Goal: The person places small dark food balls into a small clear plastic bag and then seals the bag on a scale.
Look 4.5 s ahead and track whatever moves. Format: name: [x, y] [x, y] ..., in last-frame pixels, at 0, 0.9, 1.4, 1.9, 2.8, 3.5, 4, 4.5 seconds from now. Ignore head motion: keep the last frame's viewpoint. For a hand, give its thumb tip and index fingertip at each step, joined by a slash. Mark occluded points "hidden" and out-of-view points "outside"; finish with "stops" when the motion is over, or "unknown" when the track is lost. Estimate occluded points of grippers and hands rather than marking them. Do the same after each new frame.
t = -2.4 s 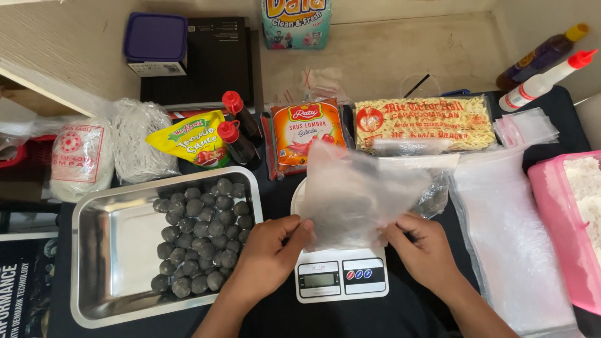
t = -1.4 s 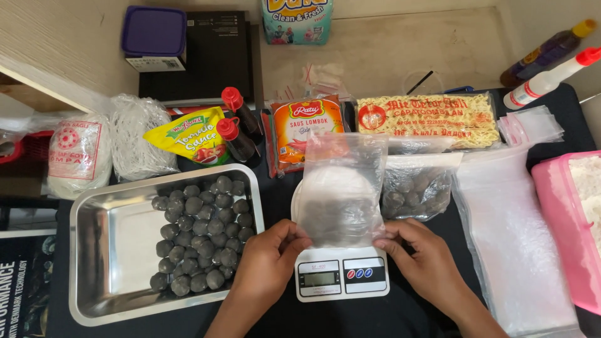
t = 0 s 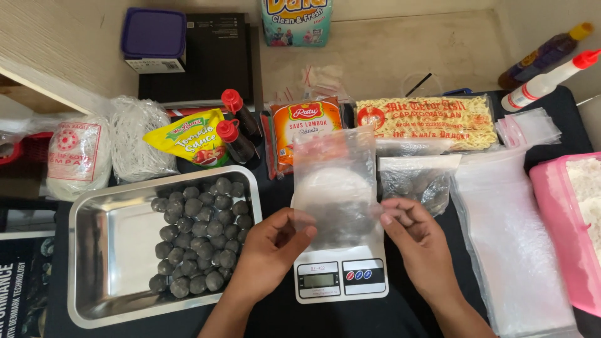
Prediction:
clear plastic bag of dark food balls: [337, 197] [347, 203] [348, 213] [349, 220] [352, 235] [349, 218] [339, 196] [336, 199]
left hand: [313, 229]/[315, 228] [320, 238]/[331, 227] [307, 235]/[295, 182] [416, 229]/[408, 240] [336, 256]/[336, 231] [315, 214]/[332, 229] [309, 234]/[303, 225] [304, 239]/[305, 245]
right hand: [387, 217]/[383, 205] [395, 225]/[394, 195] [393, 233]/[381, 223] [395, 257]/[396, 265] [436, 253]/[427, 236] [409, 253]/[398, 182] [379, 215]/[371, 205] [386, 242]/[379, 235]

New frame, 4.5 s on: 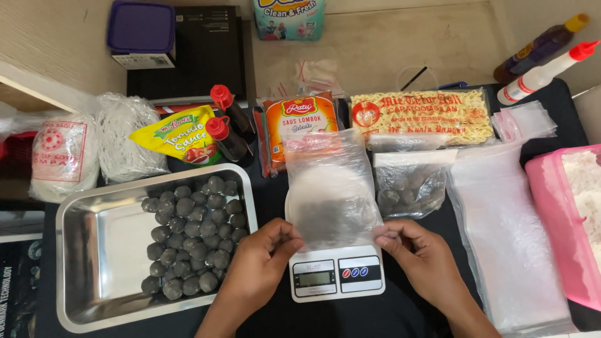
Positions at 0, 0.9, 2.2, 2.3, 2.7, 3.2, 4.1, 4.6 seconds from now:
left hand: [299, 239]/[300, 245] [299, 241]/[294, 250] [300, 234]/[299, 241] [296, 232]/[296, 241] [302, 225]/[288, 204] [299, 195]/[298, 205] [305, 198]/[307, 198] [311, 207]/[318, 203]
right hand: [382, 239]/[375, 232] [377, 240]/[375, 235] [375, 229]/[373, 227] [376, 227]/[376, 223] [372, 220]/[378, 200] [371, 208]/[366, 189] [365, 199]/[379, 195] [382, 195]/[379, 164]

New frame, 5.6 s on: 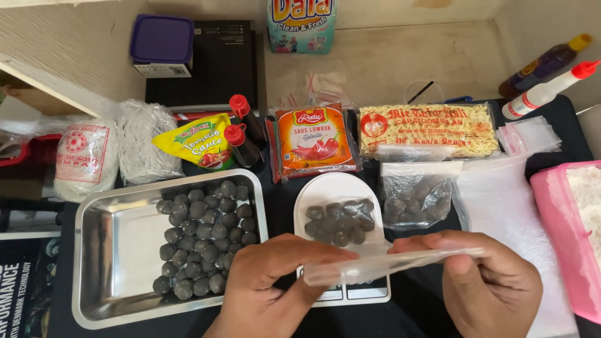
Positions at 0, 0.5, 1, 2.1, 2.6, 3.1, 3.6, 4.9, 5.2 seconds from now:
clear plastic bag of dark food balls: [349, 242] [352, 235] [355, 246] [359, 237] [354, 227] [352, 230] [352, 228] [345, 231] [367, 231]
left hand: [335, 267]/[348, 258] [323, 257]/[310, 232] [317, 282]/[328, 297] [297, 232]/[330, 217] [321, 245]/[316, 212] [319, 247]/[314, 215] [319, 248]/[311, 210] [320, 261]/[318, 218] [402, 277]/[374, 239]
right hand: [454, 259]/[435, 240] [448, 237]/[437, 221] [448, 258]/[453, 243] [430, 232]/[411, 220] [427, 226]/[416, 209] [430, 231]/[423, 223] [433, 230]/[428, 218] [422, 237]/[413, 226] [414, 256]/[402, 248]

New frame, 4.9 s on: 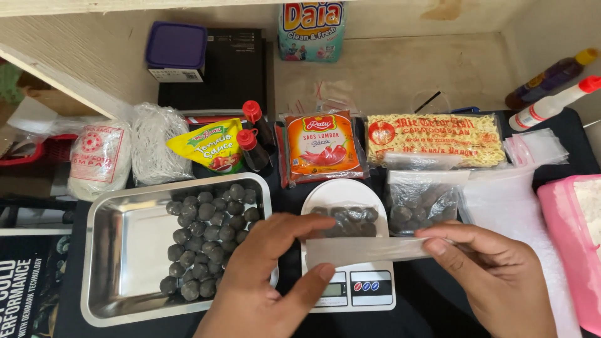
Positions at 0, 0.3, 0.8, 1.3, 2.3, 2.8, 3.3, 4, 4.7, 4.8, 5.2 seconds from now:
clear plastic bag of dark food balls: [353, 237] [374, 237] [355, 240] [354, 238] [352, 241] [353, 243] [355, 242] [353, 239] stops
left hand: [329, 265]/[328, 223] [410, 283]/[382, 245] [329, 252]/[330, 229] [315, 250]/[315, 231] [323, 267]/[318, 239] [313, 264]/[325, 258] [330, 258]/[343, 260] [302, 244]/[329, 240] [310, 259]/[312, 229] [311, 249]/[310, 228] [317, 254]/[312, 228]
right hand: [428, 245]/[419, 234] [421, 264]/[408, 255] [431, 251]/[421, 231] [434, 251]/[428, 244] [424, 256]/[420, 257] [422, 258]/[417, 251] [419, 250]/[407, 231] [418, 252]/[406, 244] [411, 241]/[396, 234] [415, 236]/[396, 229] [414, 242]/[397, 234]

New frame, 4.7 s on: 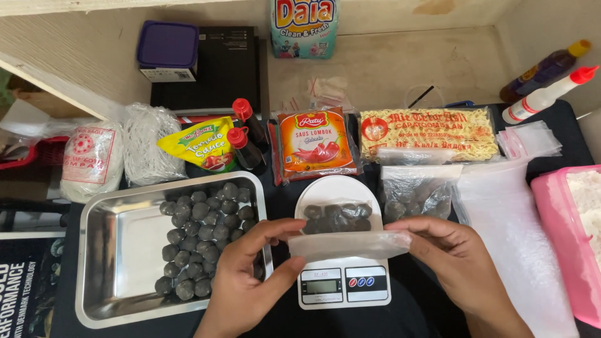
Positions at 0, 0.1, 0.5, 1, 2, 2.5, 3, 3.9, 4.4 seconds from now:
left hand: [302, 256]/[303, 225] [302, 246]/[301, 225] [308, 251]/[303, 225] [305, 253]/[303, 230] [307, 242]/[312, 225] [309, 244]/[308, 218] [310, 249]/[310, 220] [353, 271]/[347, 231] [302, 248]/[306, 230]
right hand: [404, 236]/[389, 229] [408, 231]/[388, 224] [406, 237]/[390, 229] [402, 241]/[386, 234] [395, 243]/[379, 236] [385, 244]/[369, 236] [385, 247]/[384, 211] [390, 240]/[371, 234] [400, 242]/[386, 235]

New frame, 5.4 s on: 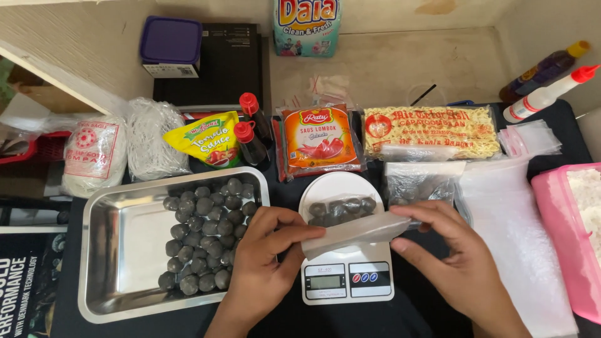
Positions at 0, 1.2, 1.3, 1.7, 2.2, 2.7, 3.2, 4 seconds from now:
left hand: [302, 239]/[323, 229] [312, 235]/[315, 232] [312, 235]/[315, 232] [307, 235]/[308, 220] [315, 234]/[318, 227] [311, 224]/[314, 218] [312, 216]/[317, 212] [313, 225]/[315, 210]
right hand: [395, 243]/[393, 209] [401, 227]/[388, 220] [401, 226]/[386, 221] [389, 232]/[376, 225] [406, 231]/[397, 223] [382, 245]/[380, 231] [383, 252]/[378, 237] [394, 224]/[380, 213]

